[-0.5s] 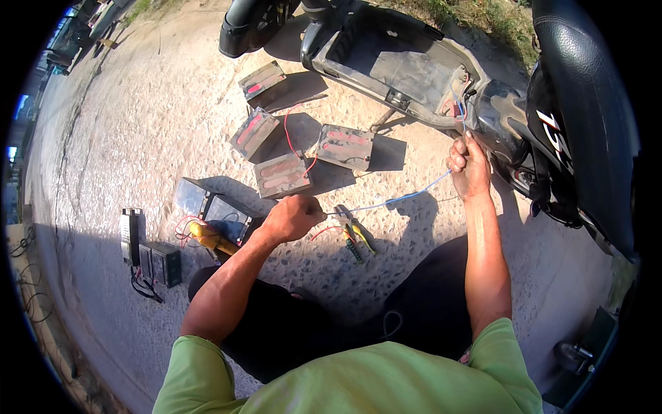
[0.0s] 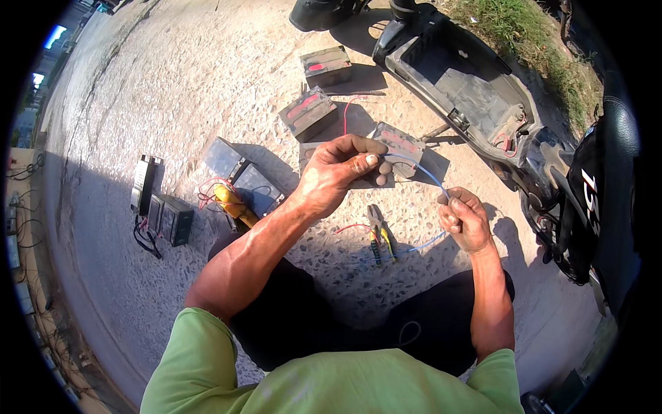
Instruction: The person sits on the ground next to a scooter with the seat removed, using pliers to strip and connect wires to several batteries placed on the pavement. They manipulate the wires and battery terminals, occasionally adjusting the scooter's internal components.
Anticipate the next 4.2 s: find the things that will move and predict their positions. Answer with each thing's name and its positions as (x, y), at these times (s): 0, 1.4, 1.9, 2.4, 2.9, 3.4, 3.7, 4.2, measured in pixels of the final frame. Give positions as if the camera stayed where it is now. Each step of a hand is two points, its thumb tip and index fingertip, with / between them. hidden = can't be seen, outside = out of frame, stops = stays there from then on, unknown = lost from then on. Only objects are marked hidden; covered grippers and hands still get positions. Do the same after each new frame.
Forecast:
thin blue wire: (439, 187) (454, 191) (458, 192) (436, 192) (461, 208) (463, 206) (455, 187) (443, 191)
yellow-handled pliers: (379, 229) (379, 229) (379, 229) (379, 229) (379, 229) (398, 225) (452, 214) (486, 228)
left hand: (374, 157)/(380, 152) (406, 203)/(411, 211) (409, 204)/(404, 200) (375, 239)/(366, 231) (364, 248)/(358, 241) (380, 232)/(367, 228) (390, 222)/(386, 221) (401, 245)/(413, 224)
right hand: (454, 201)/(444, 197) (429, 222)/(433, 217) (421, 221)/(418, 212) (434, 202)/(429, 198) (469, 194)/(465, 196) (466, 195)/(462, 196) (457, 192)/(453, 194) (446, 197)/(440, 197)

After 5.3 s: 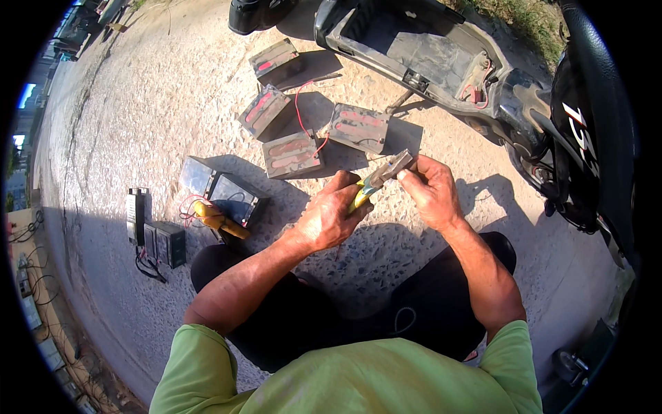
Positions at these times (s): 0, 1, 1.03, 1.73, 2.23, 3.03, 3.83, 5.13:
thin blue wire: (411, 171) (401, 169) (401, 169) (405, 177) (406, 190) (403, 183) (408, 179) (400, 170)
yellow-handled pliers: (371, 184) (358, 183) (357, 184) (351, 192) (357, 189) (354, 178) (361, 173) (349, 151)
left hand: (369, 210)/(364, 198) (375, 214)/(368, 201) (373, 212)/(364, 202) (383, 217)/(381, 215) (383, 215)/(380, 205) (373, 209)/(366, 195) (384, 220)/(390, 216) (369, 196)/(367, 177)
right hand: (400, 172)/(395, 175) (400, 170)/(396, 173) (399, 170)/(395, 174) (408, 169)/(404, 176) (403, 167)/(400, 176) (408, 170)/(400, 180) (418, 170)/(416, 178) (408, 183)/(400, 186)

